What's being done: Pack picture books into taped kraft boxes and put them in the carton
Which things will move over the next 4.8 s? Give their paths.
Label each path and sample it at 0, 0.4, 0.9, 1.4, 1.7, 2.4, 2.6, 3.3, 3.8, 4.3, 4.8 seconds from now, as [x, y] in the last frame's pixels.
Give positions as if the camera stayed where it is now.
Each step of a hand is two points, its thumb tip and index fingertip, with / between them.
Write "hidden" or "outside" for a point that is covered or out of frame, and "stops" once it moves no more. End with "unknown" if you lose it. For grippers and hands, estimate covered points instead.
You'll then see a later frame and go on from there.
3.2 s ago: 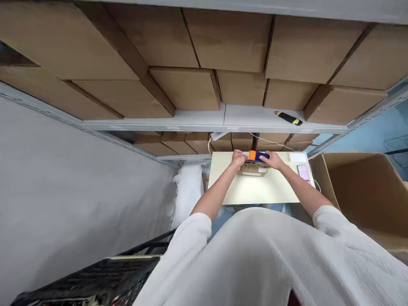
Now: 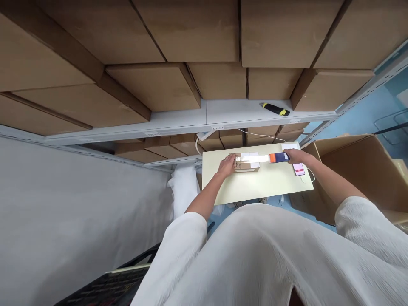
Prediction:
orange and blue tape dispenser: [279, 157] [271, 160] [264, 159] [275, 158] [276, 149] [238, 111] stops
left hand: [238, 166]/[237, 155] [238, 167]/[237, 155] [238, 167]/[237, 155] [236, 167]/[238, 155] [236, 167]/[238, 155] [238, 167]/[240, 156] [237, 167]/[240, 157] [260, 167]/[264, 159] [276, 165]/[278, 161] [279, 164]/[281, 159] [282, 162]/[284, 158]
right hand: [289, 163]/[284, 157] [280, 166]/[276, 160] [268, 166]/[267, 158] [272, 161]/[277, 161] [277, 147]/[280, 153] [241, 114]/[241, 107] [243, 117]/[243, 105] [293, 166]/[290, 164] [301, 154]/[299, 153] [296, 150]/[296, 148] [295, 149]/[295, 147]

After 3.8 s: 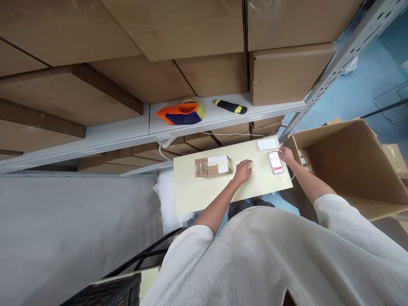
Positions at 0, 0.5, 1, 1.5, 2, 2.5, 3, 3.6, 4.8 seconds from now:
white adhesive label: hidden [267, 143] [267, 143] [267, 143] [269, 141] [268, 141] [269, 140] [265, 141] [242, 152]
left hand: [250, 168]/[253, 162] [255, 165]/[258, 160] [257, 163]/[260, 158] [259, 161]/[262, 156] [268, 146]/[268, 140] [267, 147]/[266, 140] [265, 147]/[265, 140] [253, 147]/[255, 145] [235, 156]/[234, 147]
right hand: [280, 152]/[279, 150] [276, 147]/[277, 143] [275, 146]/[276, 142] [277, 145]/[276, 142] [272, 145]/[271, 140] [267, 146]/[268, 142] [266, 146]/[269, 143] [278, 143]/[274, 142] [249, 153]/[250, 152]

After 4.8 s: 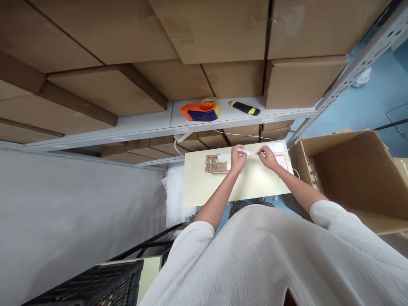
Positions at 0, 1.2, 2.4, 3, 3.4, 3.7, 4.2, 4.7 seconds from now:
small taped kraft box: [220, 163] [220, 163] [220, 163] [220, 163] [222, 165] [227, 168] [261, 177] [334, 193]
white adhesive label: [251, 152] [218, 163] [216, 163] [216, 164] [217, 165] [222, 167] [260, 179] [340, 196]
left hand: [243, 155]/[243, 146] [211, 164]/[208, 160] [216, 175]/[220, 162] [212, 177]/[212, 159] [215, 176]/[211, 159] [220, 178]/[216, 158] [249, 182]/[252, 162] [309, 187]/[322, 171]
right hand: [257, 154]/[258, 152] [233, 163]/[234, 156] [225, 176]/[223, 162] [232, 176]/[231, 159] [234, 174]/[238, 157] [236, 179]/[245, 159] [264, 193]/[276, 173] [325, 207]/[351, 194]

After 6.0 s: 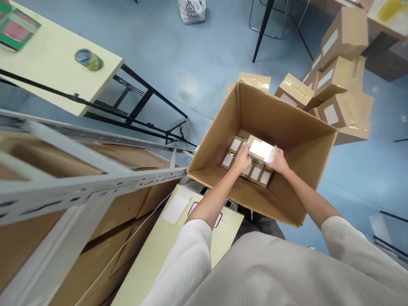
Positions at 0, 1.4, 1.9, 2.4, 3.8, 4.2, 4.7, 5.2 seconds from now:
small taped kraft box: [260, 150] [244, 131] [245, 132] [247, 134] [247, 134] [247, 134] [247, 134] hidden
white adhesive label: [260, 149] [244, 130] [245, 132] [247, 134] [247, 134] [247, 134] [247, 134] hidden
left hand: [250, 158]/[250, 142] [242, 155]/[244, 150] [241, 154]/[244, 150] [243, 152]/[245, 147] [254, 176]/[255, 163] [253, 197]/[253, 184] [210, 270]/[204, 254] outside
right hand: [265, 164]/[273, 144] [245, 140]/[252, 129] unknown

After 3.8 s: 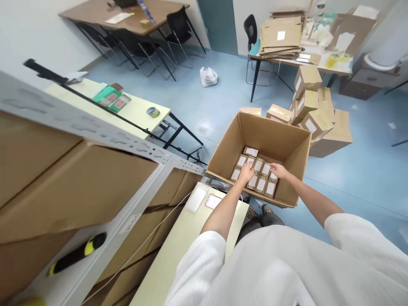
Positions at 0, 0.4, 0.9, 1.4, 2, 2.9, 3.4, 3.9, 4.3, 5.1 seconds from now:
left hand: [252, 170]/[253, 161] [251, 182]/[251, 172] [221, 235]/[216, 222] outside outside unknown
right hand: [272, 170]/[268, 166] [263, 175]/[258, 172] [231, 210]/[224, 211] outside outside unknown

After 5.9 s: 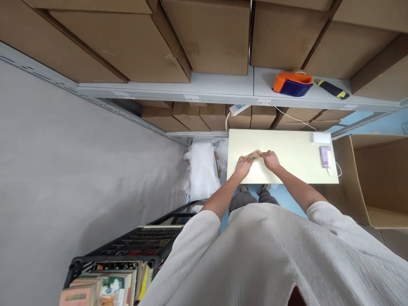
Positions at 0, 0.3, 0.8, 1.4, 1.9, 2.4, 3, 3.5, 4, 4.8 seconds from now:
left hand: [249, 164]/[254, 162] [247, 164]/[250, 160] [253, 172]/[255, 163] [252, 173]/[256, 165] [260, 161]/[262, 158] [247, 162]/[247, 154] [247, 171]/[249, 163] [251, 166]/[253, 160] [246, 160]/[246, 152] [244, 177]/[248, 166]
right hand: [265, 158]/[260, 157] [265, 164]/[260, 161] [262, 163]/[262, 156] [262, 164]/[262, 160] [266, 156]/[264, 161] [259, 158]/[256, 164] [257, 166]/[256, 163] [258, 165]/[260, 163] [251, 169]/[250, 162] [256, 179]/[250, 167]

